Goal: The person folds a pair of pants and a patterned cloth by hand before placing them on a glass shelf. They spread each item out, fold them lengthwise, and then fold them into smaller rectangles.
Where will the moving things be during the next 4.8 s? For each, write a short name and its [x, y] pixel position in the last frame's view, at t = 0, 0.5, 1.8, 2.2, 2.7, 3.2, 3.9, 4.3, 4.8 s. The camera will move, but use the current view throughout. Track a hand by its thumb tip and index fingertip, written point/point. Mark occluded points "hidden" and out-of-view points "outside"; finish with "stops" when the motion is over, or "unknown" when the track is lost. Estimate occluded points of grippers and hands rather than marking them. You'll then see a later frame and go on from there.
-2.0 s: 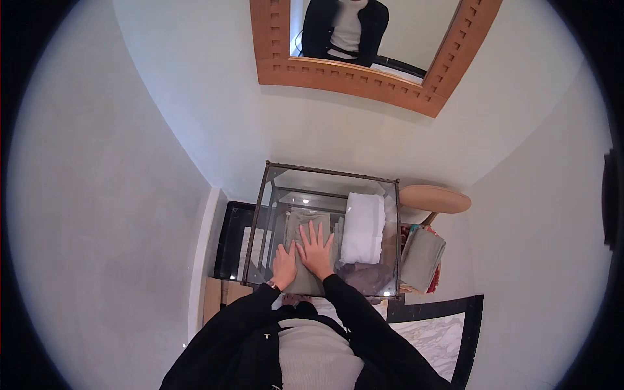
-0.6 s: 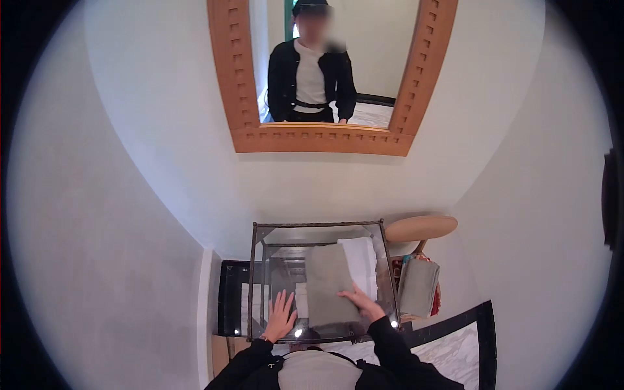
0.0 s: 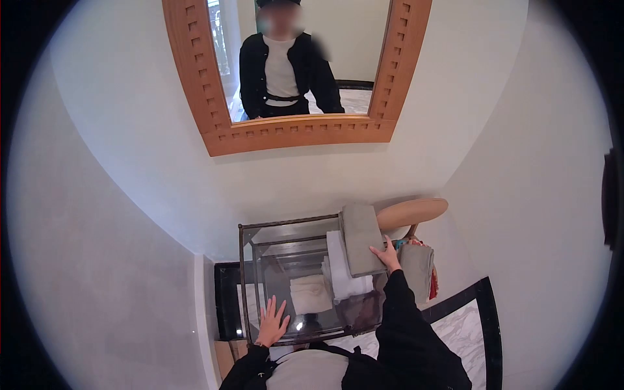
gray-green elastic-waist pants: [416, 271] [416, 271] [441, 260] [399, 274] [321, 320] [300, 319] [298, 322] [304, 331] [294, 310]
left hand: [289, 318]/[284, 302] [290, 319]/[286, 302] [292, 318]/[287, 301] [312, 312]/[301, 296] [322, 324]/[312, 291] [297, 326]/[298, 303] [299, 331]/[294, 300] [260, 318]/[258, 299] [253, 298]/[251, 285]
right hand: [372, 248]/[384, 235] [353, 260]/[359, 245] [452, 259]/[453, 263] [426, 265]/[425, 272] [321, 325]/[329, 291] [304, 343]/[309, 299] [306, 327]/[305, 294] [335, 304]/[340, 282] [333, 285]/[334, 275]

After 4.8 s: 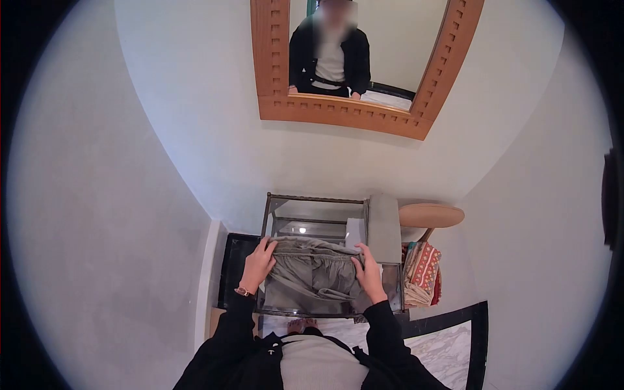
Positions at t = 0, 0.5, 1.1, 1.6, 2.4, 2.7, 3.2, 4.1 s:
gray-green elastic-waist pants: [312, 275] [310, 273] [298, 265] [202, 195] [110, 207] [120, 223] [128, 272] [121, 289]
left hand: [274, 258]/[275, 244] [280, 274]/[283, 265] [227, 244]/[222, 236] [76, 159]/[77, 152] unknown
right hand: [353, 259]/[356, 248] [344, 275]/[348, 267] [377, 241]/[380, 237] [320, 85]/[326, 82] [169, 40]/[171, 31] [160, 62]/[161, 55] [141, 83]/[146, 76] [80, 199]/[76, 181]

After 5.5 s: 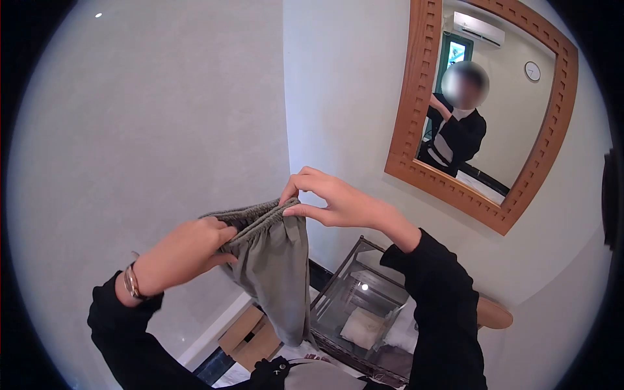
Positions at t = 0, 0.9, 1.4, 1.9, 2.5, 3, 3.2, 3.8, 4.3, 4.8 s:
gray-green elastic-waist pants: [275, 265] [257, 241] [255, 242] [251, 216] [248, 235] [229, 247] [223, 243] [161, 171] [147, 198] [192, 201]
left hand: [240, 263]/[225, 247] [206, 193]/[208, 181] [199, 192]/[197, 172] [188, 147]/[192, 130] [235, 184]/[233, 170] [232, 170]/[222, 159] [227, 161]/[217, 141] outside unknown
right hand: [289, 215]/[288, 202] [289, 170]/[289, 166] [279, 158]/[283, 149] [268, 120]/[263, 119] [233, 165]/[228, 150] [239, 174]/[246, 163] [236, 201]/[249, 181] [251, 285]/[250, 273] [301, 295]/[299, 288] [372, 248]/[374, 247]

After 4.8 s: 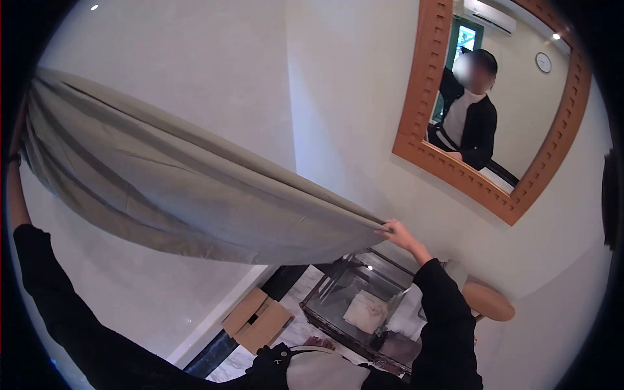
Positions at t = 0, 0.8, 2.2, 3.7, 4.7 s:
gray-green elastic-waist pants: [185, 185] [317, 211] [424, 279] [441, 265] [431, 249]
right hand: [378, 231]/[380, 230] [496, 277]/[493, 275] [450, 222]/[446, 207] [545, 268]/[552, 256] [520, 281]/[526, 271]

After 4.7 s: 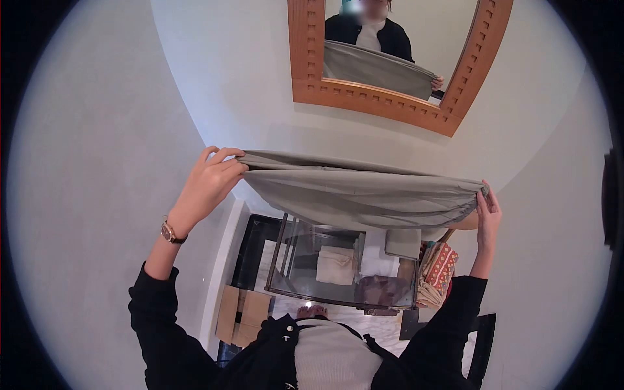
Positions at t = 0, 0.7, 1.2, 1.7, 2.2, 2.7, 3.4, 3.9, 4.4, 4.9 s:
gray-green elastic-waist pants: [361, 193] [361, 192] [350, 229] [343, 256] [342, 255] [331, 251] [318, 255] [325, 253] [341, 251] [349, 252]
left hand: [241, 177]/[242, 172] [236, 160]/[241, 158] [241, 180]/[240, 175] [281, 215]/[281, 205] [279, 275]/[274, 255] [269, 278]/[270, 269] [265, 282]/[262, 280] [265, 273]/[260, 271] [273, 268]/[266, 271] [281, 259]/[284, 251]
right hand: [480, 194]/[484, 181] [476, 198]/[480, 185] [477, 210]/[477, 198] [421, 239]/[426, 233] [422, 245]/[428, 240] [394, 226]/[395, 215] [290, 196]/[294, 197] [300, 220]/[300, 202] [304, 280]/[310, 258] [416, 263]/[424, 261]

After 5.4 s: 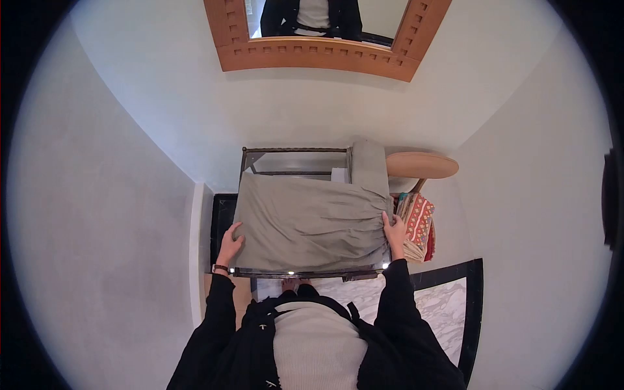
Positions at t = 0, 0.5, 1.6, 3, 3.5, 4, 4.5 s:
gray-green elastic-waist pants: [312, 222] [311, 224] [309, 226] [308, 224] [311, 227] [311, 224] [335, 193]
left hand: [243, 236]/[240, 220] [262, 255]/[251, 233] [246, 261]/[241, 253] [234, 256]/[228, 244] [243, 218]/[243, 210] [247, 215]/[247, 189] [334, 236]/[344, 189]
right hand: [383, 214]/[395, 214] [382, 210]/[389, 209] [381, 210]/[390, 211] [379, 212]/[391, 215] [380, 213]/[382, 215] [382, 215]/[380, 214] [342, 200]/[348, 194]

